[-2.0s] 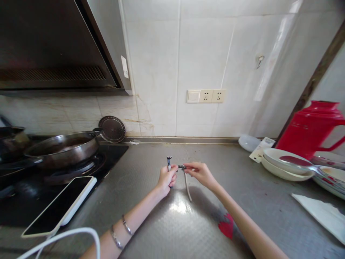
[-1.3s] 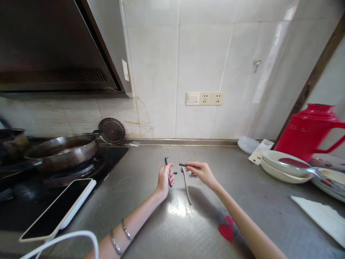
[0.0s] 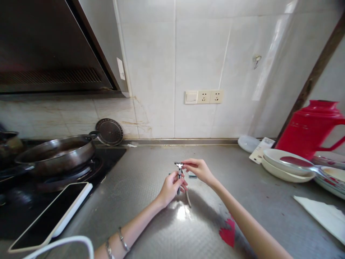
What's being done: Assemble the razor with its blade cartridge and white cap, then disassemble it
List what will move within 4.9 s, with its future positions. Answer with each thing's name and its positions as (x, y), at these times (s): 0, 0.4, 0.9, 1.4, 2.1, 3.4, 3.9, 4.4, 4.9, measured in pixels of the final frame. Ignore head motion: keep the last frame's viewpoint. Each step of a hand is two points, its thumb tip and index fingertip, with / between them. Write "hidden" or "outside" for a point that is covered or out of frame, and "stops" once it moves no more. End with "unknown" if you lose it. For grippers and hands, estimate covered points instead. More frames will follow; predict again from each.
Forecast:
black and silver razor handle: (180, 177) (179, 177) (179, 178) (181, 178) (171, 168) (180, 179) (176, 179) (175, 182) (177, 187)
dark razor blade cartridge: (178, 163) (179, 163) (180, 164) (179, 164) (166, 155) (177, 167) (174, 169) (174, 170) hidden
green razor blade cartridge: (171, 174) (171, 174) (171, 174) (171, 174) hidden (172, 176) (165, 171) (167, 167) (179, 170)
left hand: (185, 178)/(184, 177) (185, 178)/(184, 178) (185, 179)/(184, 178) (186, 177)/(184, 178) (177, 163)/(173, 164) (170, 176)/(170, 179) (162, 172)/(162, 172) (164, 168)/(165, 169) (175, 171)/(176, 171)
right hand: (184, 166)/(180, 164) (184, 166)/(181, 164) (184, 167)/(181, 165) (184, 166)/(181, 166) (176, 177)/(179, 180) (183, 183)/(185, 187) (176, 183)/(178, 184) (175, 186)/(177, 186) (185, 172)/(184, 171)

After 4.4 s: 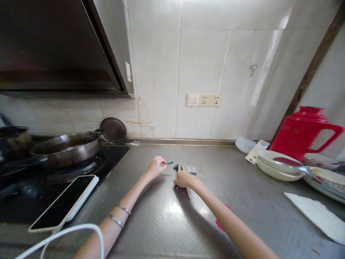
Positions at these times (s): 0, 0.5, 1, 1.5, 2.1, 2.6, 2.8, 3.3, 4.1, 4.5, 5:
green razor blade cartridge: (170, 163) (181, 165) (188, 166) (195, 168) (193, 169) (192, 170) (192, 170) (191, 170) (192, 170) (193, 167) (193, 159)
left hand: (166, 165)/(167, 166) (177, 167)/(177, 167) (185, 167)/(186, 167) (189, 172)/(190, 157) (191, 175)/(192, 160) (192, 175)/(191, 161) (191, 175)/(192, 161) (191, 175)/(192, 162) (191, 175)/(192, 162) (194, 165)/(192, 160) (193, 157)/(193, 164)
right hand: (176, 181)/(178, 181) (186, 167)/(185, 167) (192, 167)/(192, 168) (200, 168)/(199, 169) (198, 170)/(196, 170) (196, 169)/(194, 169) (195, 169)/(193, 170) (195, 170)/(192, 170) (196, 169)/(193, 171) (195, 167)/(194, 169) (197, 161)/(194, 161)

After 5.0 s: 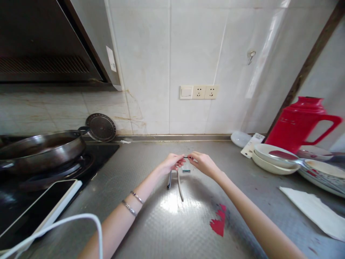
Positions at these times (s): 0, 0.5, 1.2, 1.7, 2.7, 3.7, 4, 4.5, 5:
black and silver razor handle: (170, 178) (170, 178) (170, 178) (170, 178) (170, 178) (167, 178) (171, 174) (194, 182) (222, 175)
dark razor blade cartridge: hidden hidden hidden hidden (168, 165) (169, 165) (172, 158) (187, 159) (209, 158)
green razor blade cartridge: (186, 157) (185, 161) (187, 166) stops
beige toothbrush: (179, 184) (179, 184) (179, 184) (179, 184) (179, 184) (179, 184) (179, 184) (177, 171) (180, 182)
left hand: (186, 155)/(186, 162) (185, 160)/(183, 166) (185, 173)/(185, 161) (184, 172)/(185, 163) (162, 167)/(164, 163) (169, 183)/(168, 185) (173, 178)/(171, 179) (189, 182)/(187, 182) (184, 182)/(180, 183)
right hand: (190, 159)/(187, 160) (190, 162)/(189, 163) (191, 165)/(191, 167) (189, 167)/(187, 169) (196, 165)/(192, 165) (197, 166)/(193, 162) (182, 168)/(184, 175) (188, 172)/(191, 181) (214, 169)/(218, 175)

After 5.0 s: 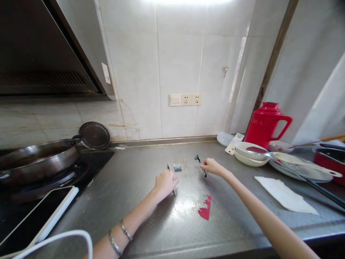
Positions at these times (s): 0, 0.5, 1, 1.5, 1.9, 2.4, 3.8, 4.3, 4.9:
black and silver razor handle: (202, 167) (212, 171) stops
dark razor blade cartridge: (197, 157) (206, 161) stops
green razor blade cartridge: (177, 167) (177, 167) (177, 167) (177, 167) (177, 167) (178, 167) (198, 174) hidden hidden
clear plastic cartridge case: (177, 168) (177, 168) (177, 168) (177, 168) (177, 168) (178, 168) (198, 174) (226, 169) (224, 169)
beige toothbrush: (172, 179) (172, 179) (174, 173) (186, 172) (219, 166) (222, 173) (220, 178) stops
left hand: (176, 179)/(173, 181) (172, 181)/(170, 182) (174, 176)/(173, 178) (188, 178)/(184, 175) (180, 174)/(179, 166) (174, 172)/(177, 161) (197, 183)/(195, 162) (174, 168)/(173, 161) (161, 169)/(160, 163)
right hand: (202, 166)/(205, 172) (210, 168)/(214, 173) (197, 165)/(200, 171) (185, 165)/(187, 173) (215, 160)/(216, 166) (217, 168)/(219, 172) (205, 180)/(197, 169) (232, 172)/(223, 165) (221, 166)/(214, 160)

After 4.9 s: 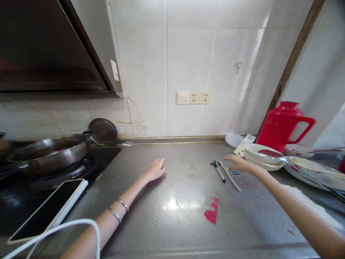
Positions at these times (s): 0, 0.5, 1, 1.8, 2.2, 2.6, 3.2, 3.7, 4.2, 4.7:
black and silver razor handle: (219, 172) (219, 172) (219, 172) (219, 172) (219, 172) (220, 175) (215, 167) (183, 161) (175, 167) (165, 173)
dark razor blade cartridge: (213, 163) (213, 163) (213, 163) (213, 163) (213, 163) (213, 162) (206, 156) (177, 151) (171, 154) (163, 160)
left hand: (166, 167)/(166, 161) (154, 169)/(154, 165) (154, 169)/(154, 166) (154, 169)/(155, 165) (154, 168)/(155, 165) (154, 168)/(155, 165) (154, 168)/(155, 166) (182, 157)/(181, 163) (175, 161)/(175, 167) (166, 169)/(164, 172)
right hand: (229, 168)/(222, 161) (194, 167)/(191, 161) (193, 169)/(192, 165) (193, 169)/(191, 165) (213, 163)/(213, 162) (221, 173)/(222, 175) (215, 167)/(216, 168) (187, 163)/(187, 162) (178, 171)/(182, 171) (215, 169)/(215, 169)

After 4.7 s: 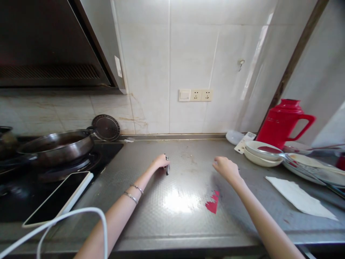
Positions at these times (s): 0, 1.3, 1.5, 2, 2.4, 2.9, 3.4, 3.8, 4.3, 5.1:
green razor blade cartridge: hidden hidden hidden hidden hidden hidden hidden hidden (191, 167) (183, 163)
clear plastic cartridge case: (233, 167) (233, 167) (233, 167) (233, 167) (233, 167) (233, 166) (234, 166) (214, 159) (191, 167) (184, 162)
beige toothbrush: hidden (203, 165) (186, 168) (179, 169) (183, 169) stops
left hand: (168, 164)/(166, 166) (169, 165)/(167, 166) (171, 166)/(168, 166) (171, 164)/(168, 167) (165, 160)/(163, 166) (158, 155)/(156, 160) (163, 153)/(162, 159) (177, 160)/(175, 156) (190, 177)/(187, 164) (184, 169)/(181, 164)
right hand: (216, 164)/(216, 163) (202, 167)/(205, 173) (186, 169)/(188, 172) (179, 170)/(181, 171) (187, 165)/(188, 167) (238, 169)/(229, 161) (236, 169)/(232, 163) (217, 164)/(212, 153) (196, 173)/(187, 159) (202, 168)/(194, 157)

